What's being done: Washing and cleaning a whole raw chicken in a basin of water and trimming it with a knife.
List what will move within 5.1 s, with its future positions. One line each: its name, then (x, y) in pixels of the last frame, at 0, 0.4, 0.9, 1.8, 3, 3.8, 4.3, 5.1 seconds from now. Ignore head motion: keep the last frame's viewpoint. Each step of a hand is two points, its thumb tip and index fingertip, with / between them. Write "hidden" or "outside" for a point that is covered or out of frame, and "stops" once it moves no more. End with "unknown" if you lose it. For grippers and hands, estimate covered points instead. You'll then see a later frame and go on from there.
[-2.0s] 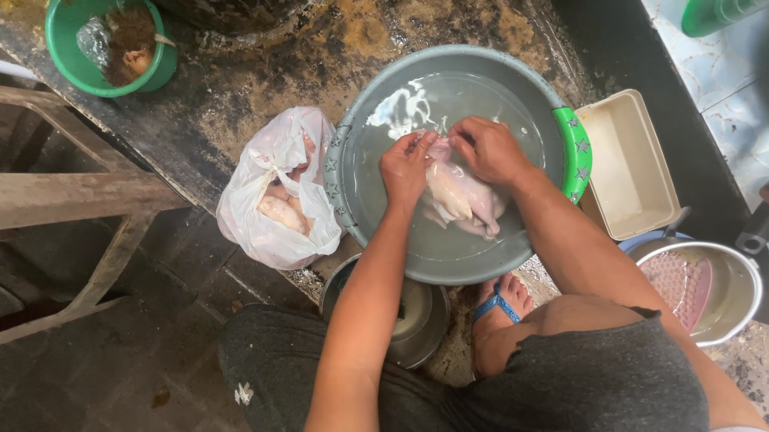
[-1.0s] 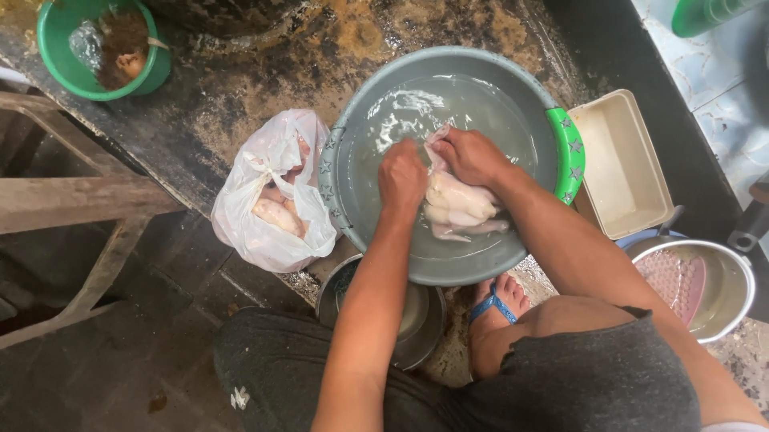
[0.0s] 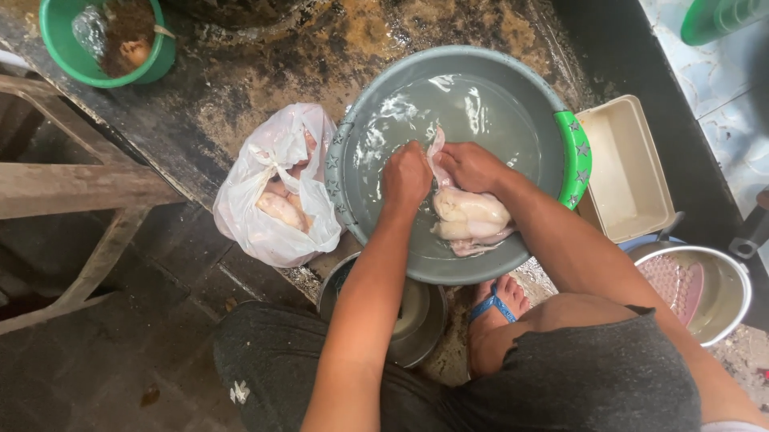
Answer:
left hand: (420, 153)/(418, 162) (423, 153)/(420, 160) (436, 144)/(434, 141) (430, 137)/(434, 137) (420, 138)/(426, 130) (416, 161)/(413, 167) (426, 146)/(426, 141) (417, 148)/(415, 163)
right hand: (436, 156)/(433, 163) (444, 140)/(442, 151) (443, 139)/(441, 149) (431, 154)/(435, 166) (438, 138)/(434, 154) (436, 147)/(440, 167) (438, 140)/(439, 160) (433, 141)/(441, 161)

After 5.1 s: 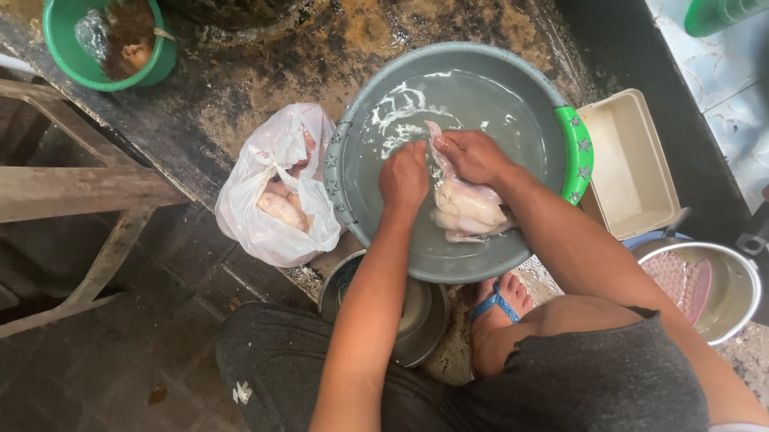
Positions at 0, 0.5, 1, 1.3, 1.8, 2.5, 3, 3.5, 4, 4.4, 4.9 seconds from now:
whole raw chicken: (469, 206) (469, 206) (467, 199) (467, 194) (464, 167) (458, 145) (456, 157) (456, 169) (465, 167) (450, 176) (450, 189)
left hand: (419, 146)/(416, 161) (428, 149)/(433, 152) (422, 146)/(417, 161) (442, 159)/(439, 160) (436, 136)/(441, 142) (451, 148)/(450, 139) (431, 143)/(423, 123) (444, 154)/(431, 127) (473, 169)/(473, 163) (433, 146)/(431, 150) (470, 158)/(466, 130)
right hand: (434, 138)/(443, 158) (441, 134)/(443, 153) (446, 127)/(437, 143) (438, 151)/(437, 148) (479, 101)/(477, 100) (468, 104)/(475, 104) (464, 111)/(466, 121) (476, 118)/(486, 154) (465, 130)/(474, 160) (460, 137)/(467, 167) (470, 114)/(469, 143)

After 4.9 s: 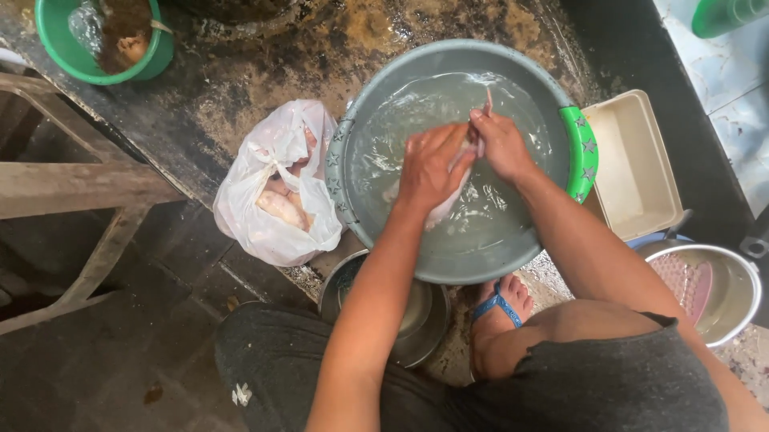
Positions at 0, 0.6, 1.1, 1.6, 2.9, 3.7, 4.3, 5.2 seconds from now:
whole raw chicken: (452, 186) (448, 196) (450, 203) (445, 199) (436, 164) (439, 146) (439, 158) (439, 174)
left hand: (474, 156)/(470, 126) (421, 145)/(415, 149) (472, 161)/(472, 156) (453, 150)/(449, 160) (389, 135)/(398, 146) (448, 144)/(439, 156) (392, 128)/(407, 143) (455, 123)/(438, 133)
right hand: (474, 111)/(472, 140) (463, 121)/(465, 145) (474, 111)/(459, 129) (467, 108)/(455, 125) (450, 117)/(450, 128) (459, 121)/(454, 120) (462, 115)/(455, 114) (454, 137)/(464, 141)

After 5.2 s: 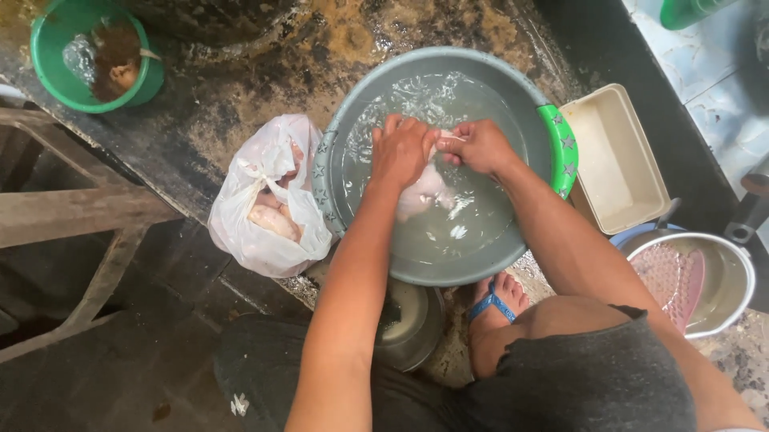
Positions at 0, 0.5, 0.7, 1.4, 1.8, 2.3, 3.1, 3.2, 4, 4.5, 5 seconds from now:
whole raw chicken: (427, 182) (425, 183) (431, 181) (416, 181) (409, 180) (422, 168) (416, 147) (415, 146) (416, 139) (419, 133) (409, 133)
left hand: (439, 132)/(423, 142) (425, 122)/(411, 141) (420, 124)/(412, 142) (378, 119)/(391, 127) (344, 116)/(373, 149) (427, 143)/(392, 145) (425, 146)/(406, 153) (416, 148)/(400, 157) (389, 134)/(405, 173) (395, 135)/(415, 168) (399, 157)/(396, 159)
right hand: (439, 145)/(450, 149) (474, 104)/(472, 116) (448, 136)/(453, 139) (449, 124)/(445, 138) (408, 193)/(408, 143) (416, 147)/(445, 121) (416, 148)/(437, 132) (402, 158)/(431, 138) (417, 189)/(425, 151) (420, 155)/(419, 151) (420, 165)/(421, 134)

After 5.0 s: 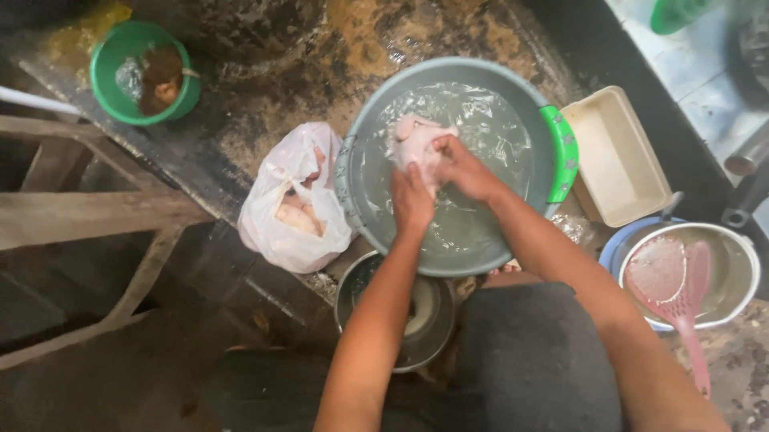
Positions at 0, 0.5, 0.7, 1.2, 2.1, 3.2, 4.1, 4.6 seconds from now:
whole raw chicken: (421, 148) (426, 151) (421, 145) (421, 145) (424, 148) (468, 136) (437, 155) (427, 161)
left hand: (411, 169)/(408, 172) (407, 178)/(401, 179) (407, 157)/(392, 155) (400, 158)/(406, 166) (402, 153)/(383, 141) (418, 156)/(408, 155) (418, 153)/(412, 146) (401, 148)/(395, 148)
right hand: (430, 175)/(432, 148) (426, 192)/(424, 181) (411, 183)/(410, 169) (417, 155)/(417, 146) (441, 160)/(431, 130) (433, 183)/(414, 147) outside (644, 294)/(657, 260)

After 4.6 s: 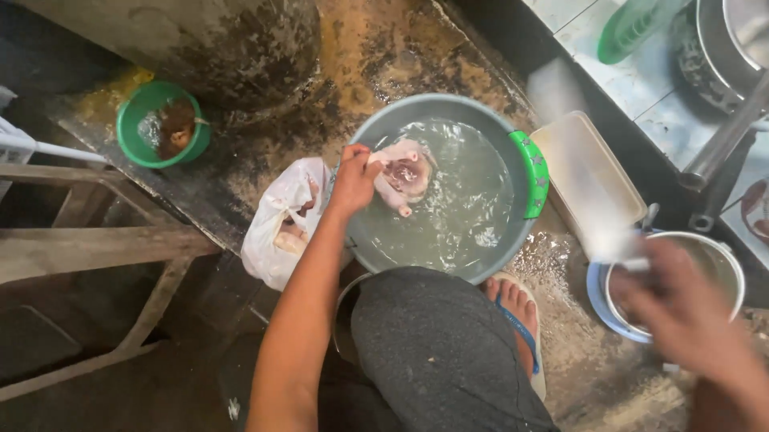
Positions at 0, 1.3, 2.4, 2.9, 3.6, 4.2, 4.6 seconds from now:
whole raw chicken: (402, 174) (391, 169) (412, 165) (420, 182) (422, 182) (425, 163) (426, 158)
large steel kitchen knife: (597, 204) (466, 234) (482, 234) (520, 237) (527, 260) (538, 284) (524, 262)
left hand: (382, 166)/(378, 167) (362, 172)/(349, 161) (381, 162)/(388, 164) (385, 200)/(383, 169) (407, 200)/(406, 199) (421, 165)/(423, 167) (430, 171)/(437, 166)
right hand: (618, 281)/(630, 248) (454, 236)/(443, 220) (499, 252)/(489, 243) (545, 267)/(543, 248) (551, 294)/(542, 274) (558, 315)/(542, 294) (543, 291)/(530, 274)

